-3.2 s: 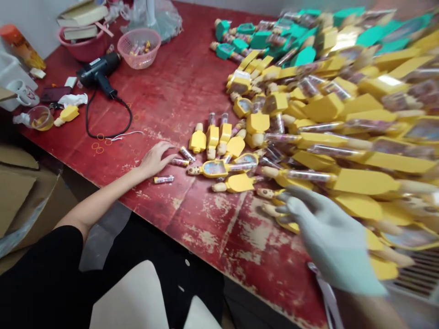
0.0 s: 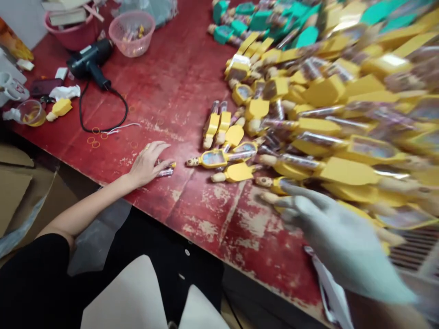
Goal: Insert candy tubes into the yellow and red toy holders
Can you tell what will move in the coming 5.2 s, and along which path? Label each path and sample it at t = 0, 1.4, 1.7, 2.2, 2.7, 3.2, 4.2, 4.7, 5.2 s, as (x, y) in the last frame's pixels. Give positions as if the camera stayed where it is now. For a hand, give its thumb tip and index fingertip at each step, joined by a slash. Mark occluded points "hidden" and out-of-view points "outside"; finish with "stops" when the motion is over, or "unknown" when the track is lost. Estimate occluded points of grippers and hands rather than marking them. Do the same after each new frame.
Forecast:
candy tube with yellow cap: (167, 164) (169, 215) (169, 215) (169, 215) (169, 215) (177, 220) (196, 231) (220, 264) (222, 312)
yellow toy holder: hidden (262, 42) (262, 42) (272, 41) (130, 124) (135, 178) (143, 250) (179, 304) (179, 316)
left hand: (174, 160)/(173, 146) (151, 96)/(152, 92) (148, 97)/(154, 100) (141, 105)/(142, 105) (139, 121)/(147, 123) (139, 175)/(138, 172) (152, 246)/(155, 232) (196, 319)/(187, 295) outside/(180, 317)
right hand: (287, 192)/(271, 178) (225, 68)/(225, 63) (238, 100)/(236, 96) (240, 45)/(242, 52) (175, 163)/(160, 156) (168, 229)/(160, 222) (190, 262)/(190, 251) (216, 318)/(210, 285) outside

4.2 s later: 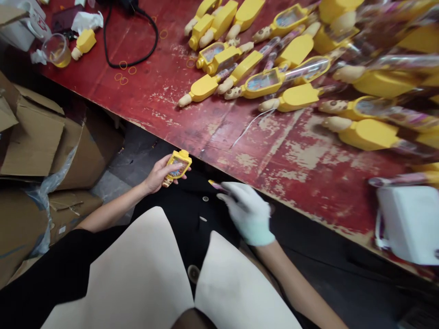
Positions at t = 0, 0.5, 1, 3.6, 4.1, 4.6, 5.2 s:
candy tube with yellow cap: (218, 186) (244, 210) (242, 246) hidden hidden hidden hidden
candy tube with yellow cap: hidden hidden hidden hidden (168, 170) (200, 161) (271, 143)
yellow toy holder: (178, 165) (221, 195) (216, 212) hidden hidden hidden hidden
yellow toy holder with candy tube: (204, 88) (204, 88) (204, 88) (204, 88) (204, 88) (204, 88) (197, 79)
left hand: (185, 165)/(185, 161) (236, 210)/(222, 204) (229, 236)/(212, 223) (131, 163)/(131, 164) (113, 176)/(104, 171) (137, 164)/(130, 155) (203, 85)/(197, 67)
right hand: (221, 190)/(220, 183) (257, 212)/(248, 196) (236, 223)/(245, 238) unknown

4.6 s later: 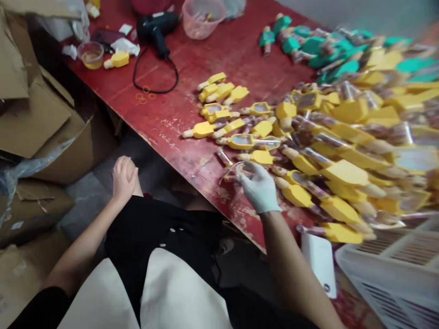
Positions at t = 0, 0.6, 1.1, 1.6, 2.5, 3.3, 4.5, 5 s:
candy tube with yellow cap: (176, 177) (275, 187) (266, 189) (270, 187) (278, 193) (240, 196) (260, 199) (286, 225)
yellow toy holder: (219, 116) (219, 116) (219, 116) (222, 107) (226, 157) (222, 165) (238, 174) (257, 187)
yellow toy holder with candy tube: (202, 131) (203, 120) (202, 128) (246, 123) stops
left hand: (136, 171)/(131, 161) (207, 127)/(206, 112) (213, 134)/(208, 128) (227, 105)/(225, 101) (242, 146)/(238, 146) (226, 148)/(231, 153) (240, 152)/(241, 156) (286, 155)/(256, 162)

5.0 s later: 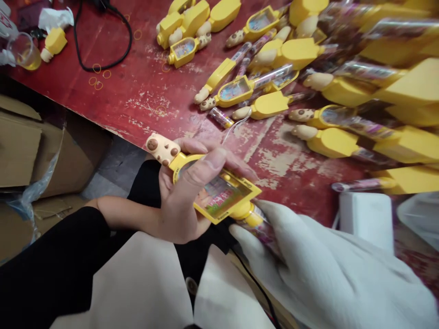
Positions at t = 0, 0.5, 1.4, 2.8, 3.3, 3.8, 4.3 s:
candy tube with yellow cap: (264, 230) (238, 214) (211, 198) hidden (232, 195) (232, 224) hidden
yellow toy holder: (214, 189) (206, 162) (210, 174) (215, 167) (223, 174) (210, 204) hidden
left hand: (230, 145)/(202, 156) (232, 140)/(199, 144) (235, 162)/(220, 156) (224, 142)/(205, 142) (236, 145)/(213, 145) (226, 193)/(196, 175) (179, 115)/(178, 108)

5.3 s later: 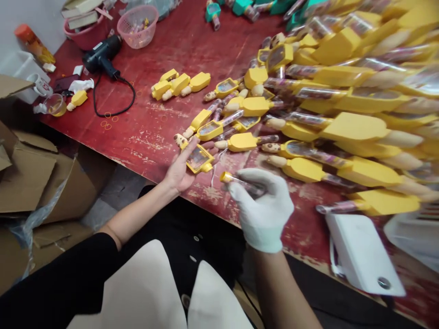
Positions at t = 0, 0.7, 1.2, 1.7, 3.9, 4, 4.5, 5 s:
yellow toy holder: (198, 158) (209, 191) (198, 180) (195, 183) (201, 248) (196, 232) (200, 214) hidden
candy tube with yellow cap: hidden (237, 215) (221, 200) (215, 206) (211, 250) (213, 238) (217, 220) hidden
left hand: (200, 138)/(203, 143) (205, 162)/(200, 169) (206, 162)/(195, 165) (202, 163)/(191, 167) (204, 263)/(195, 246) (205, 253)/(194, 238) (207, 232)/(203, 204) (176, 100)/(175, 91)

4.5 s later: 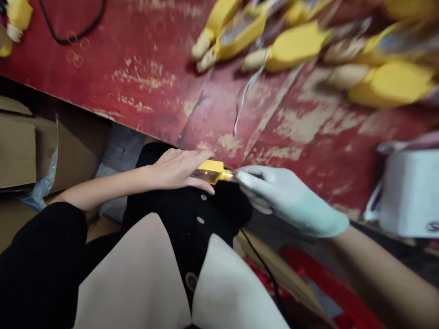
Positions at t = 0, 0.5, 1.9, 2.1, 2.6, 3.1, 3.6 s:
yellow toy holder: outside outside (179, 64) (181, 77) (197, 166) (196, 220) (198, 216)
candy tube with yellow cap: hidden hidden outside outside (239, 166) (225, 198) (214, 223)
left hand: (217, 190)/(212, 158) outside (187, 86)/(176, 87) (191, 96)/(183, 92) (216, 180)/(209, 166) (204, 245)/(192, 223) (206, 233)/(193, 211)
right hand: (243, 173)/(249, 188) (312, 76)/(309, 66) outside (225, 13)/(232, 7) (236, 173)/(232, 161) unknown

